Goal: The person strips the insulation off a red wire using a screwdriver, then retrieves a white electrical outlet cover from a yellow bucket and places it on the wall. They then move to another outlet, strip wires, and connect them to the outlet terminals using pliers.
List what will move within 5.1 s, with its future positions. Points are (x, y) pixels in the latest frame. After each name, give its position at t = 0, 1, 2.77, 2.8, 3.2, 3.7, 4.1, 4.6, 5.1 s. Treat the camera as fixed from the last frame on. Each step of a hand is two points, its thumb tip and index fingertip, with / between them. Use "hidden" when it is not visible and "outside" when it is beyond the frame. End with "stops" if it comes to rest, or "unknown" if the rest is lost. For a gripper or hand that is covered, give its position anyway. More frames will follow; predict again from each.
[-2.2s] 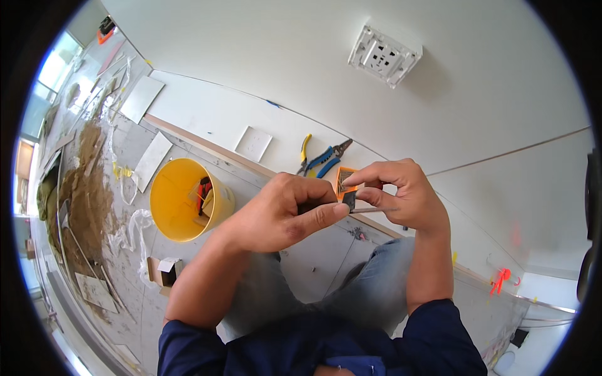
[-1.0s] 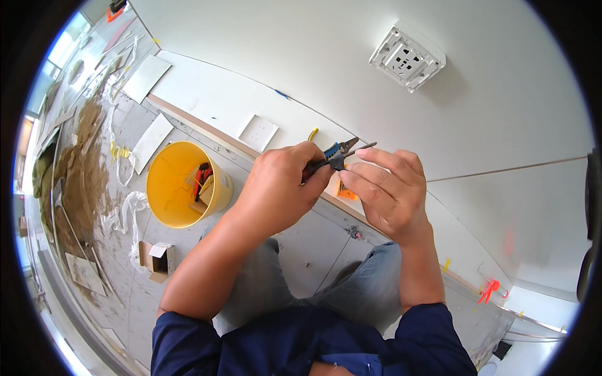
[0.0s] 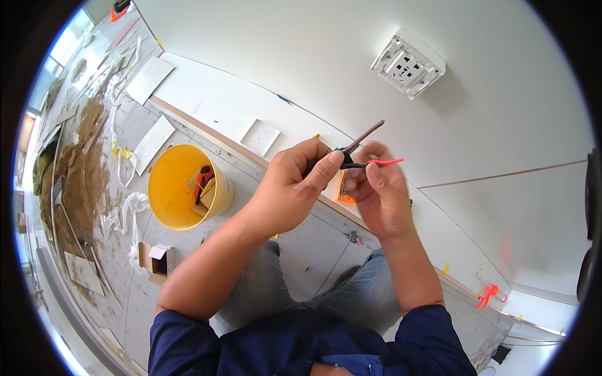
screwdriver with dark handle: (340, 155) (344, 161) (344, 168) (344, 168) (342, 175) (355, 186) (351, 173) stops
short red wire: (383, 162) (389, 169) (389, 171) (388, 171) (390, 171) (377, 169) (396, 174) (406, 174) (409, 175)
strip of black electrical tape: (350, 163) (360, 157) (355, 165) (355, 165) (356, 174) (361, 184) (363, 176) (363, 184) (362, 186)
left hand: (337, 155)/(331, 174) (335, 173)/(336, 142) (336, 170)/(346, 168) (334, 169)/(345, 168) (342, 173)/(337, 180) (346, 189)/(348, 205) (349, 172)/(348, 198) (344, 169)/(341, 215) (339, 165)/(332, 219)
right hand: (373, 166)/(360, 153) (368, 163)/(360, 162) (351, 174)/(358, 178) (350, 175)/(357, 179) (348, 180)/(356, 183) (356, 188)/(357, 179) (356, 184)/(360, 180) (363, 189)/(370, 188) (364, 190)/(372, 188)

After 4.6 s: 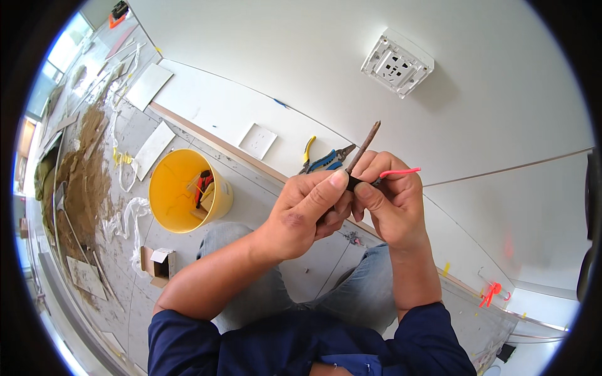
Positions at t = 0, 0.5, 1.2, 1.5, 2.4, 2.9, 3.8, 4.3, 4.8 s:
screwdriver with dark handle: (345, 176) (342, 175) (338, 195) (338, 172) (341, 176) (340, 208) (347, 179) (355, 176) (355, 170)
short red wire: (397, 172) (400, 173) (395, 188) (385, 182) (392, 176) (382, 167) (396, 163) (411, 152) (406, 152)
strip of black electrical tape: (355, 183) (353, 185) (353, 191) (350, 171) (352, 174) (352, 194) (359, 175) (369, 167) (369, 162)
left hand: (335, 168)/(334, 214) (329, 164)/(324, 218) (330, 205)/(334, 231) (340, 175)/(345, 189) (340, 183)/(338, 185) (337, 229)/(329, 237) (343, 177)/(338, 209) (349, 192)/(346, 184) (351, 180)/(344, 185)
right hand: (354, 188)/(362, 187) (355, 189)/(364, 187) (344, 195)/(361, 190) (351, 176)/(363, 175) (349, 178)/(370, 177) (350, 194)/(351, 185) (353, 180)/(364, 174) (367, 169)/(372, 161) (367, 161)/(373, 156)

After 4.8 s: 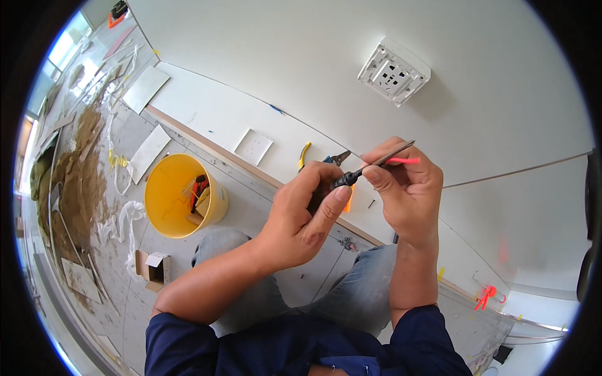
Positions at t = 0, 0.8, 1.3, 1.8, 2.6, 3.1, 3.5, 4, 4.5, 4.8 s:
screwdriver with dark handle: (350, 178) (353, 198) (350, 208) (342, 193) (358, 185) (351, 196) (354, 187) (349, 202) (351, 233) (352, 233)
short red wire: (401, 161) (412, 172) (414, 175) (404, 161) (427, 168) (425, 162) (427, 168) (421, 163) (402, 169) (400, 204)
strip of black electrical tape: (364, 170) (369, 183) (366, 192) (359, 184) (372, 174) (368, 179) (371, 173) (372, 185) (374, 201) (374, 211)
left hand: (346, 188)/(339, 193) (336, 179)/(329, 235) (330, 190)/(322, 247) (345, 202)/(331, 211) (353, 203)/(346, 193) (338, 196)/(335, 230) (349, 207)/(358, 197) (334, 189)/(344, 229) (348, 214)/(327, 265) (340, 209)/(323, 264)
right hand: (362, 170)/(368, 164) (364, 181)/(363, 185) (360, 192)/(360, 184) (360, 180)/(364, 178) (365, 165)/(382, 171) (376, 168)/(391, 173) (368, 163)/(366, 166) (366, 185)/(372, 184) (365, 184)/(361, 170) (379, 176)/(357, 160)

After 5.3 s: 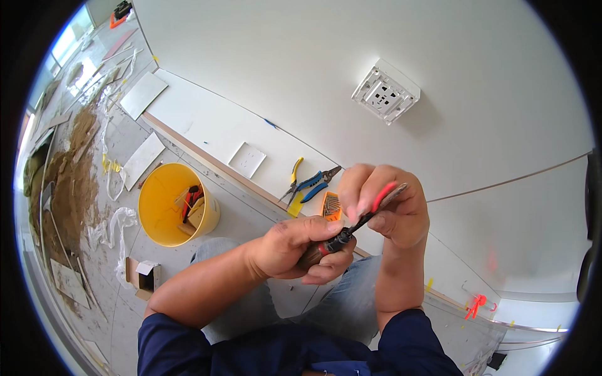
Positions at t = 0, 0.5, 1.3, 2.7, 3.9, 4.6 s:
screwdriver with dark handle: (345, 234) (338, 210) (331, 192) (327, 197) (328, 197) (326, 192)
short red wire: (384, 193) (397, 175) (405, 175) (378, 178) (388, 172) (375, 161)
strip of black electrical tape: (364, 220) (361, 207) (352, 180) (342, 185) (348, 180) (343, 179)
left hand: (337, 213)/(329, 263) (345, 221)/(337, 206) (346, 206)/(336, 206) (333, 198)/(331, 205) (331, 204)/(329, 210) (318, 185)/(324, 201)
right hand: (374, 227)/(360, 205) (373, 210)/(374, 188) (356, 175)/(382, 179) (344, 183)/(365, 181) (353, 176)/(354, 170) (344, 176)/(353, 172)

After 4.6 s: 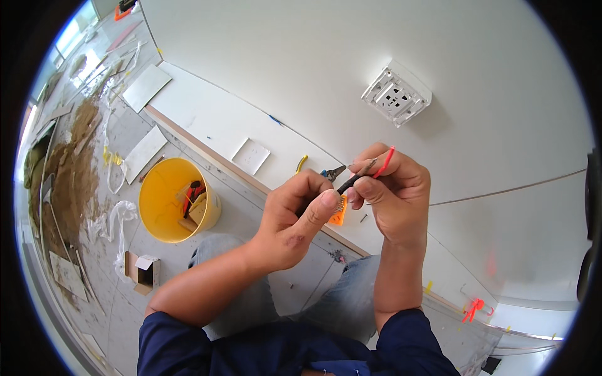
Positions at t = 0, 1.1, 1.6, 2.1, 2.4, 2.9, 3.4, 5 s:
screwdriver with dark handle: (333, 195) (334, 201) (327, 190) (329, 190) (328, 242) (344, 180) (348, 183) (338, 205)
short red wire: (385, 164) (397, 180) (382, 150) hidden hidden hidden hidden hidden
strip of black electrical tape: (351, 181) (351, 187) (345, 175) (340, 176) (345, 218) (365, 157) (373, 176) (375, 199)
left hand: (325, 187)/(330, 203) (328, 208)/(333, 213) (321, 188)/(334, 203) (321, 190)/(333, 209) (330, 208)/(329, 260) (315, 172)/(340, 211) (332, 197)/(332, 182) (339, 205)/(334, 195)
right hand: (352, 179)/(362, 175) (353, 184)/(357, 180) (363, 161)/(379, 172) (342, 184)/(353, 182) (343, 204)/(354, 200) (380, 145)/(361, 145) (397, 170)/(383, 169) (349, 188)/(351, 202)

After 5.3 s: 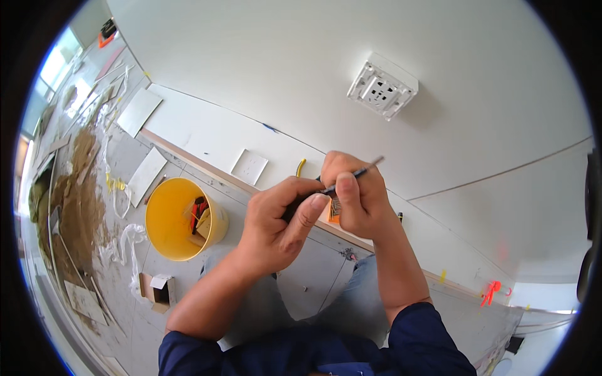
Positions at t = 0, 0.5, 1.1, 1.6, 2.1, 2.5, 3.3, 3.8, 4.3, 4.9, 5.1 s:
screwdriver with dark handle: (325, 193) (331, 193) (301, 166) (318, 159) (233, 172) (296, 203) (351, 180) (361, 184) (318, 198) (308, 202) (310, 205)
strip of black electrical tape: (357, 175) (355, 172) (306, 147) (318, 132) (311, 173) (307, 191) (359, 163) (338, 174) (319, 183) (309, 190) (310, 191)
white square outlet cover: (249, 167) (249, 167) (249, 167) (249, 167) (249, 167) (249, 167) (299, 177) (317, 175) (281, 201) (271, 203) (274, 207)
red and black tool: (198, 211) (198, 211) (198, 211) (198, 211) (198, 211) (198, 211) (198, 211) (198, 211) (198, 211) (205, 202) (202, 201)
left hand: (326, 199)/(320, 194) (340, 203)/(332, 202) (302, 173)/(314, 179) (322, 169)/(330, 175) (242, 184)/(238, 181) (260, 195)/(246, 187) (270, 169)/(306, 168) (301, 180)/(303, 169) (227, 200)/(225, 197) (206, 221)/(204, 221) (199, 219)/(200, 218)
right hand: (337, 176)/(339, 192) (389, 150)/(350, 168) (428, 155)/(397, 148) (375, 155)/(371, 167) (314, 211)/(311, 211) (291, 197)/(281, 206) (329, 172)/(324, 176) (342, 182)/(342, 184) (303, 199)/(306, 205) (293, 203)/(296, 209) (295, 206)/(298, 212)

